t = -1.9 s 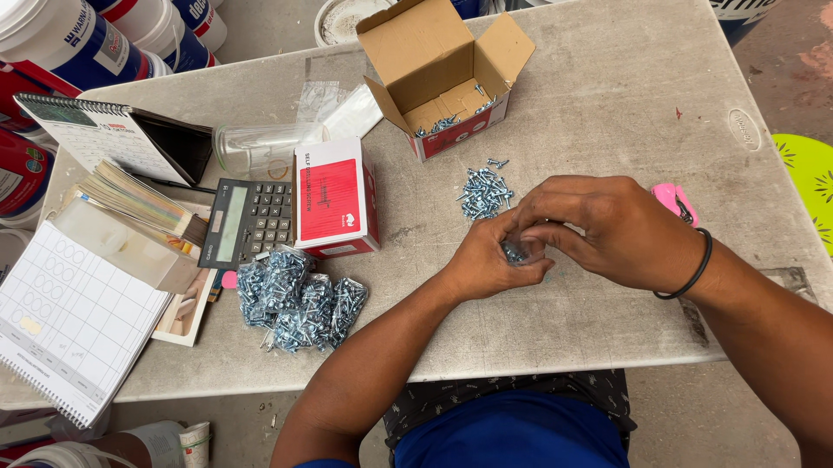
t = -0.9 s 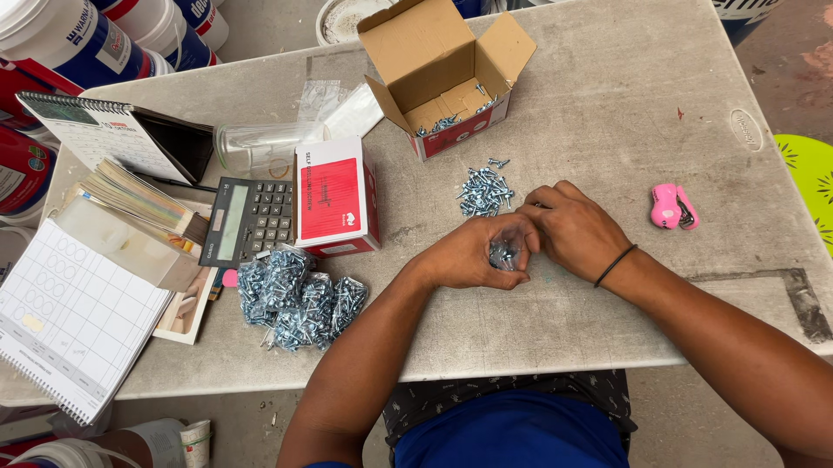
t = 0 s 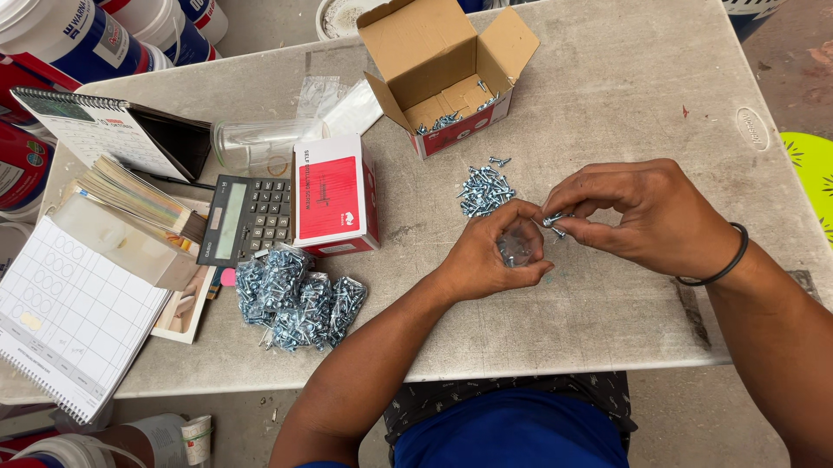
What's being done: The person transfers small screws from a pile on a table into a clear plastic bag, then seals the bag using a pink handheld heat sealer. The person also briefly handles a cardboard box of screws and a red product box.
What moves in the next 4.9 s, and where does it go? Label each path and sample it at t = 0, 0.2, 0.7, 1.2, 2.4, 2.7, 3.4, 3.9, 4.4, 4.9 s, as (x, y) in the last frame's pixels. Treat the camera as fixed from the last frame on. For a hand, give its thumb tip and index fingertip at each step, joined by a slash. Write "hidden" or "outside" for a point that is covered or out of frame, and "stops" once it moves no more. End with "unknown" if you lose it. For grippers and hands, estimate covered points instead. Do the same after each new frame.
small bunch of screws: (554, 224) (539, 238) hidden hidden hidden hidden hidden hidden hidden hidden
small bunch of screws: hidden hidden hidden hidden hidden (558, 210) (558, 210) (558, 210) (560, 216) (577, 210)
left hand: (549, 269)/(543, 223) (547, 267)/(543, 233) (548, 269)/(543, 233) (547, 270)/(540, 233) (540, 263)/(543, 214) (544, 262)/(542, 227) (542, 272)/(539, 228) (531, 280)/(542, 240) (534, 278)/(546, 231) (534, 281)/(546, 239)
right hand: (557, 228)/(546, 212) (543, 256)/(523, 232) (537, 241)/(524, 235) (531, 239)/(525, 236) (524, 245)/(513, 239) (521, 260)/(511, 235) (542, 294)/(509, 226) (588, 226)/(570, 189) (563, 225)/(556, 215) (579, 220)/(567, 208)

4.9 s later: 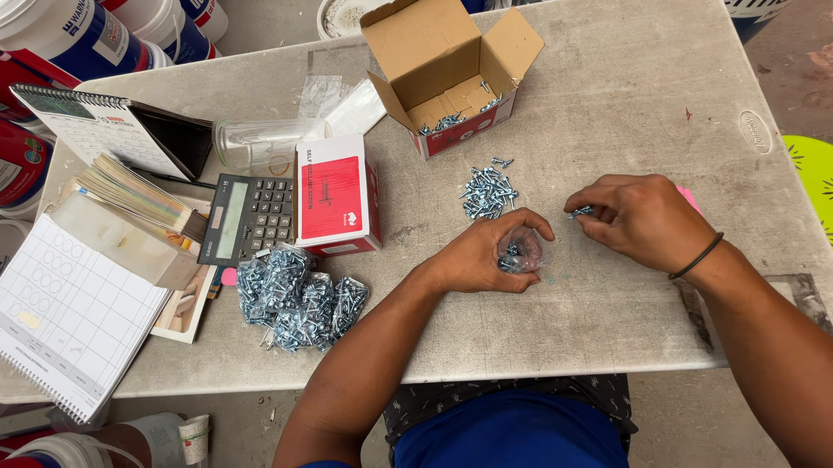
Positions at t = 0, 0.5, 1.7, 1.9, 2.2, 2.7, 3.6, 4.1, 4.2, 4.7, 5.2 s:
small bunch of screws: (579, 212) (512, 249) hidden hidden hidden hidden hidden hidden hidden hidden hidden
small bunch of screws: hidden hidden hidden hidden hidden (524, 196) (561, 184) (516, 251) (516, 252) hidden hidden
right hand: (581, 223)/(569, 210) (534, 257)/(518, 250) (507, 202)/(496, 180) (510, 202)/(495, 185) (511, 191)/(511, 180) (537, 200)/(531, 192) (557, 197)/(548, 183) (529, 257)/(507, 239) (528, 260)/(512, 245) (536, 257)/(514, 243) (530, 261)/(512, 242)

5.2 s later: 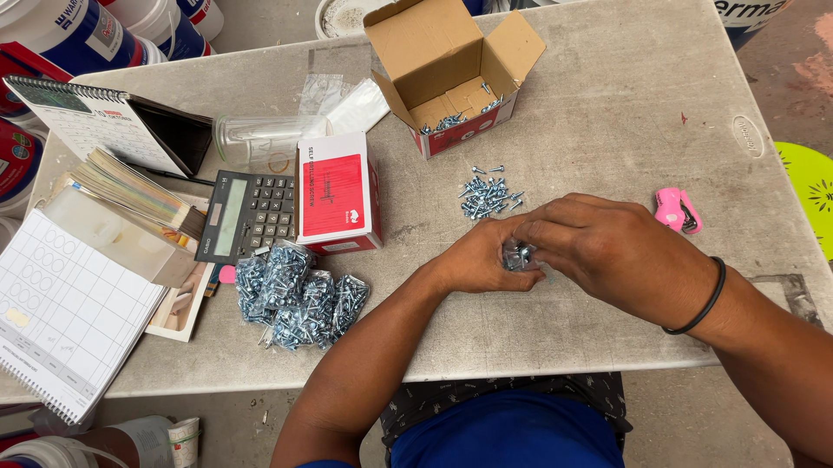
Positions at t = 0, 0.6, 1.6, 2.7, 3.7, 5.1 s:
small bunch of screws: hidden hidden (510, 201) (553, 195) (534, 258) hidden
left hand: (538, 277)/(547, 242) (542, 289)/(543, 267) (540, 291)/(545, 264) (538, 293)/(547, 259) (534, 292)/(538, 271) (536, 292)/(544, 266)
right hand: (535, 260)/(517, 240) (524, 228)/(493, 179) (517, 207)/(512, 199) (556, 200)/(547, 187) (549, 268)/(529, 245) (518, 229)/(514, 187)

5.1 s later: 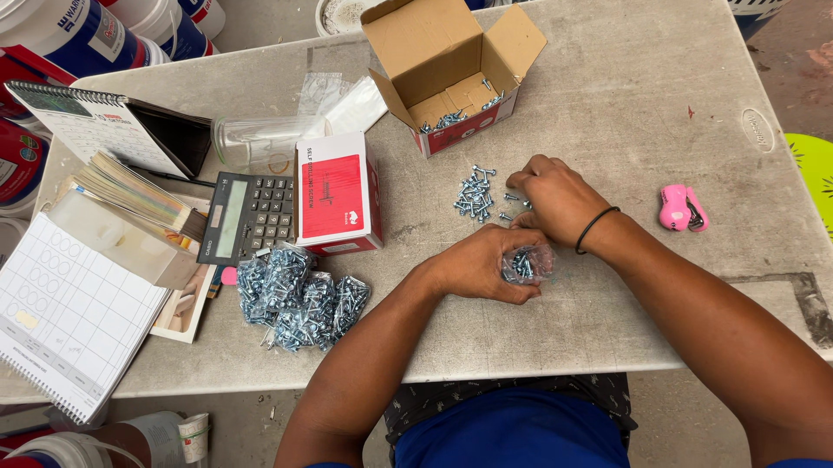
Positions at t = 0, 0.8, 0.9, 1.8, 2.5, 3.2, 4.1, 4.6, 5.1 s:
clear plastic bag of screws: (525, 263) (525, 263) (524, 262) (516, 268) (532, 280) (525, 236) stops
pile of loose screws: (475, 196) (475, 196) (475, 196) (475, 196) (477, 199) (459, 187) stops
small bunch of screws: hidden hidden hidden hidden hidden (514, 187) (514, 190) (534, 193) (557, 210)
left hand: (537, 293)/(545, 267) (536, 292)/(543, 270) (535, 292)/(544, 269) (530, 296)/(538, 272) (537, 313)/(550, 278) (544, 251)/(544, 215) (549, 264)/(548, 215) (550, 260)/(549, 215) (550, 265)/(538, 220)
right hand: (520, 228)/(515, 185) (534, 218)/(530, 213) (536, 212)/(532, 207) (527, 282)/(519, 261) (485, 239)/(475, 186) (514, 199)/(514, 183) (531, 199)/(523, 189) (528, 200)/(521, 189) (563, 226)/(537, 205)

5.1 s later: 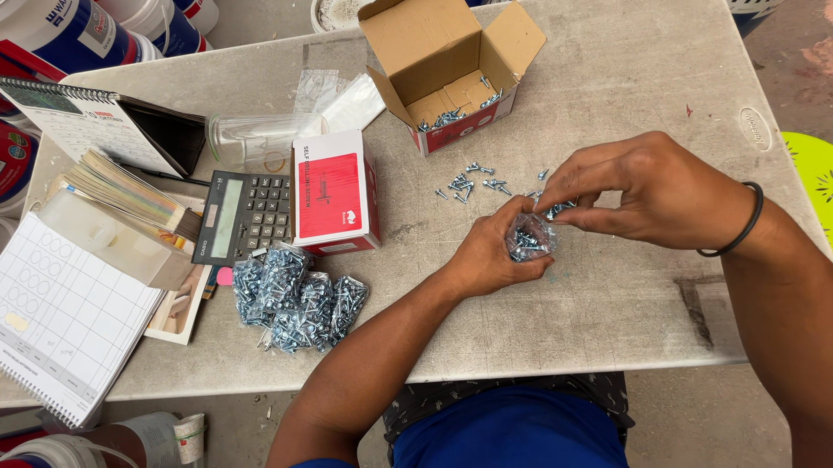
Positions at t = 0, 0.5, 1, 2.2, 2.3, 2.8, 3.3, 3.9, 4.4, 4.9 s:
clear plastic bag of screws: (530, 238) (525, 243) (527, 244) (528, 250) (528, 253) stops
small bunch of screws: (557, 209) (529, 241) (534, 230) hidden hidden hidden hidden hidden hidden hidden
small bunch of screws: hidden hidden hidden (495, 187) (495, 185) (499, 185) (521, 179) (518, 190) (513, 200) hidden
left hand: (549, 264)/(537, 219) (548, 263)/(541, 225) (547, 260)/(547, 215) (546, 269)/(551, 235) (545, 272)/(549, 242) (541, 283)/(551, 247) (541, 285)/(547, 253) (540, 284)/(550, 250) stops
right hand: (563, 226)/(537, 204) (544, 243)/(530, 242) (529, 246)/(513, 233) (496, 211)/(487, 155) (486, 208)/(471, 162) (491, 190)/(488, 173) (507, 204)/(516, 147) (508, 203)/(508, 178) (520, 202)/(519, 196) (537, 193)/(532, 195)

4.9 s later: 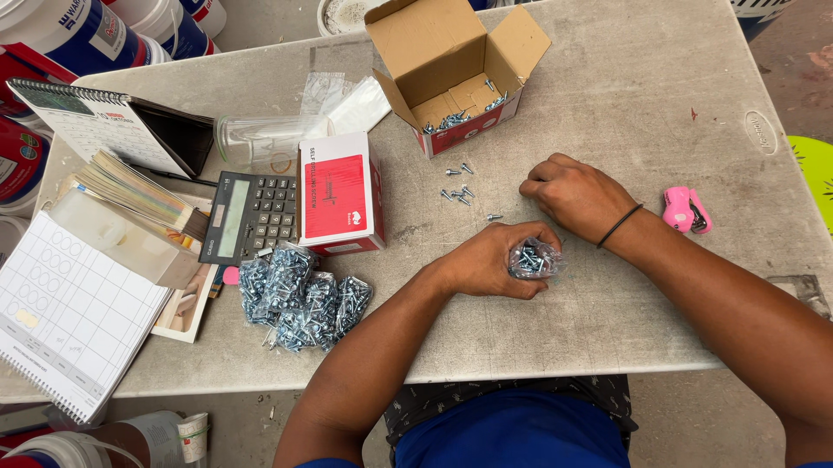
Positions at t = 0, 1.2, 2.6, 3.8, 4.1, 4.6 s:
right hand: (541, 196)/(537, 197) (539, 270)/(522, 258) (550, 249)/(548, 244) (553, 199)/(549, 193) (561, 197)/(551, 188) (532, 273)/(514, 254)

